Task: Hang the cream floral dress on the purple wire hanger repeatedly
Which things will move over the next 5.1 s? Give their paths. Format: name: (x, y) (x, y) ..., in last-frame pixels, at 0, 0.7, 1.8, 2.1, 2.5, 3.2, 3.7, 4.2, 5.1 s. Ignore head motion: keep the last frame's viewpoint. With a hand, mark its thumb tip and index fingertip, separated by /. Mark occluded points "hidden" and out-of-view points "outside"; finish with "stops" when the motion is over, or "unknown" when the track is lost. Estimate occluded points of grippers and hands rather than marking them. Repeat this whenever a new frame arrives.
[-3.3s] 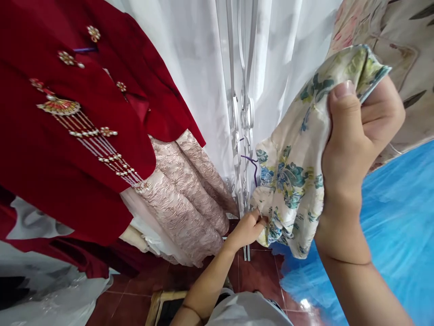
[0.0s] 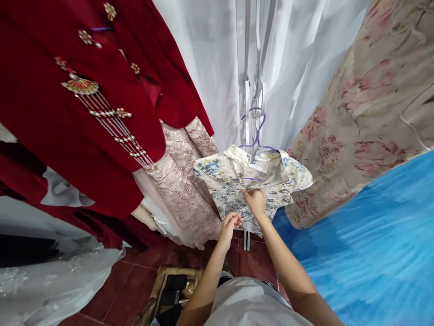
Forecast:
cream floral dress: (248, 190) (249, 187) (258, 206) (257, 194) (252, 190) (271, 212) (271, 275) (285, 262) (256, 197)
left hand: (238, 217)/(239, 219) (242, 207)/(243, 202) (253, 171)/(254, 166) (239, 150)/(241, 153) unknown
right hand: (244, 190)/(244, 194) (245, 201)/(244, 208) (264, 170)/(261, 175) (253, 177)/(254, 184) (241, 205)/(242, 210) (231, 228)/(227, 210) (277, 260)/(270, 255) (347, 228)/(319, 243) (303, 154)/(305, 145)

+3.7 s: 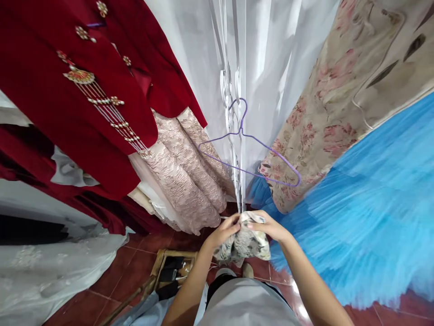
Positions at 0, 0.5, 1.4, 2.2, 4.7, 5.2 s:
cream floral dress: (244, 241) (256, 231) (237, 178) (228, 179) (207, 198) (224, 191)
purple wire hanger: (241, 140) (241, 140) (241, 140) (249, 133) hidden hidden
left hand: (244, 229)/(248, 222) (215, 218)/(223, 212) (210, 164)/(213, 169) (210, 157)/(213, 158) unknown
right hand: (248, 227)/(245, 226) (304, 198)/(285, 214) (282, 140)/(286, 133) (278, 143)/(286, 141) (193, 286)/(179, 258) (224, 212)/(216, 214)

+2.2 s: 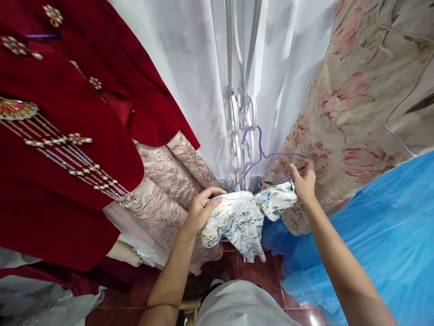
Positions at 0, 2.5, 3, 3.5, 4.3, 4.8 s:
cream floral dress: (243, 217) (239, 277) (247, 243) (245, 208) (249, 203) (247, 217)
purple wire hanger: (263, 160) hidden hidden (243, 167) stops
right hand: (290, 165)/(295, 161) outside (257, 280)/(245, 282) (245, 213)/(248, 214) (249, 228)/(252, 238) (241, 188)/(240, 193)

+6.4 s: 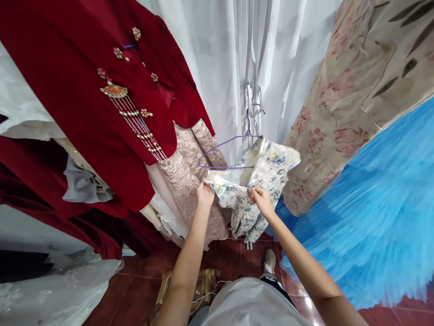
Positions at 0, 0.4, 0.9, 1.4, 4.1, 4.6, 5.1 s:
cream floral dress: (258, 186) (259, 226) (256, 236) (244, 212) (243, 186) (236, 184) (248, 175)
left hand: (207, 175)/(212, 180) (251, 205)/(250, 207) (236, 225)/(234, 226) (209, 178)/(214, 168) unknown
right hand: (249, 189)/(252, 197) (244, 218)/(248, 221) (284, 216)/(283, 218) (285, 193)/(285, 187) (231, 234)/(215, 217) (256, 203)/(246, 204) (242, 183)/(243, 185)

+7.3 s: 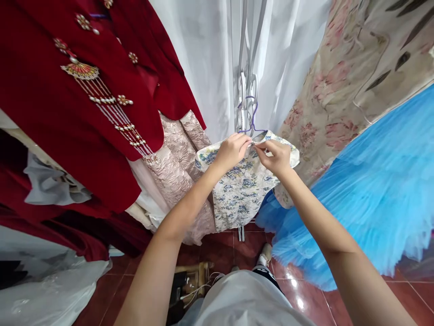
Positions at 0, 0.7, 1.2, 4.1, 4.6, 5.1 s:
cream floral dress: (243, 179) (246, 177) (240, 215) (274, 192) (224, 195) (241, 186)
left hand: (250, 140)/(253, 142) (189, 151)/(192, 154) (239, 179)/(243, 180) (241, 140)/(244, 141) unknown
right hand: (256, 146)/(255, 151) (245, 186)/(244, 189) (237, 204)/(238, 200) unknown

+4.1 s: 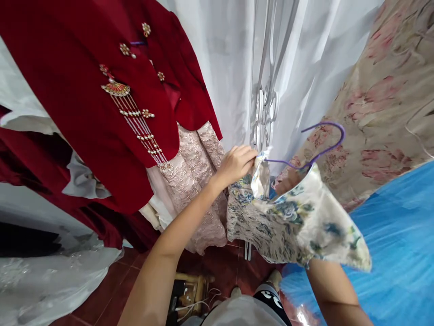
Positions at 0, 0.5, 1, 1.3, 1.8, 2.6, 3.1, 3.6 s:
cream floral dress: (288, 217) (231, 212) (252, 202) (264, 186) (266, 174) (265, 188) (270, 180) (229, 228)

